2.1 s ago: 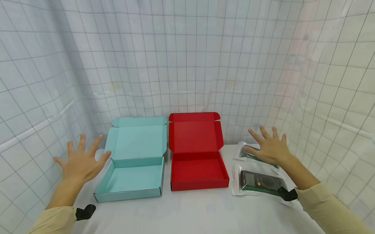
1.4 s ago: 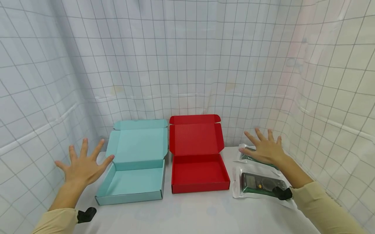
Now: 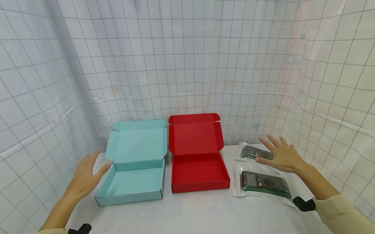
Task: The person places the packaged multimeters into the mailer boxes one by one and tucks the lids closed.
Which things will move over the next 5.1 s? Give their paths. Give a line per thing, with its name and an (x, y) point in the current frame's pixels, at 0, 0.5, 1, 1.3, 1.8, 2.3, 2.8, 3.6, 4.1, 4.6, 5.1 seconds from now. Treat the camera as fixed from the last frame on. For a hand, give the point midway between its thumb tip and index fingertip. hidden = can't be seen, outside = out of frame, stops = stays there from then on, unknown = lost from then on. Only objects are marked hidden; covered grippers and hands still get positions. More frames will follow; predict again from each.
green multimeter in plastic bag: (264, 183) (264, 183) (264, 183) (265, 183) (265, 183) (265, 178) (264, 172) (250, 165) (241, 162) (231, 161) (218, 159)
left hand: (97, 156) (98, 170) (97, 184) (98, 187) stops
right hand: (252, 149) (256, 161) (259, 175) (258, 182) (258, 184) (260, 179) (258, 173) (246, 166) (236, 163) (226, 162) (214, 159)

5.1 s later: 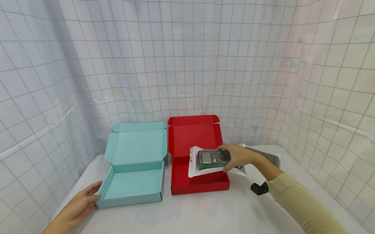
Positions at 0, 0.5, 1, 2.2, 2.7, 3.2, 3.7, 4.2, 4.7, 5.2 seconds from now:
green multimeter in plastic bag: (217, 160) (202, 159) (188, 159) (155, 167) (143, 172) (135, 178) (131, 182) (132, 183) (133, 184) (135, 184)
right hand: (213, 161) (199, 159) (186, 159) (154, 165) (143, 171) (134, 178) (128, 180) (129, 183) (129, 183) (127, 173)

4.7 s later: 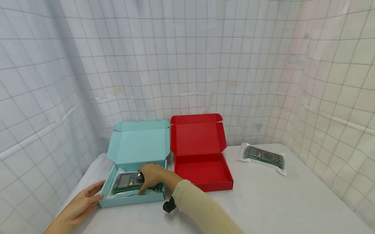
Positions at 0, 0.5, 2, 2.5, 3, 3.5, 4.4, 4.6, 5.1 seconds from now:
left hand: (100, 188) (100, 188) (101, 152) (105, 152) (105, 152) (105, 154) (104, 159) (104, 160) (103, 165)
right hand: (132, 182) (130, 171) (153, 137) (159, 135) (158, 139) (157, 141) (156, 144) (156, 146) (155, 151)

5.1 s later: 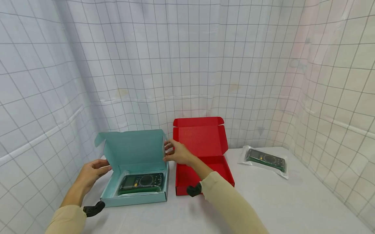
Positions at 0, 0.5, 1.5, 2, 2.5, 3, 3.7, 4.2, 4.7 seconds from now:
light blue mailer box: (136, 170) (134, 174) (134, 180) (133, 181) (134, 183) stops
left hand: (107, 164) (105, 170) (90, 165) (91, 166) (90, 170) unknown
right hand: (157, 151) (157, 158) (159, 158) (157, 161) (157, 165) (157, 169) (158, 174) (158, 177) (157, 179)

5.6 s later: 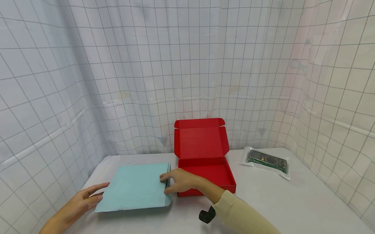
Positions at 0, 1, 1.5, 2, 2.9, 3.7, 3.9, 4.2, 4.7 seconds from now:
left hand: (100, 190) (101, 193) (98, 201) (97, 204) (98, 203) (113, 191) (118, 194) stops
right hand: (156, 186) (156, 190) (155, 190) (154, 190) (155, 190) (159, 190) (162, 194) (165, 200) (166, 207)

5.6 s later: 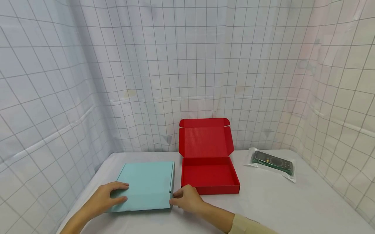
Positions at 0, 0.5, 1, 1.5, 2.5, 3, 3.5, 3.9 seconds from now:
left hand: (124, 192) (124, 192) (124, 191) (124, 191) (122, 194) (110, 195) stops
right hand: (164, 199) (164, 199) (164, 200) (164, 200) (159, 193) stops

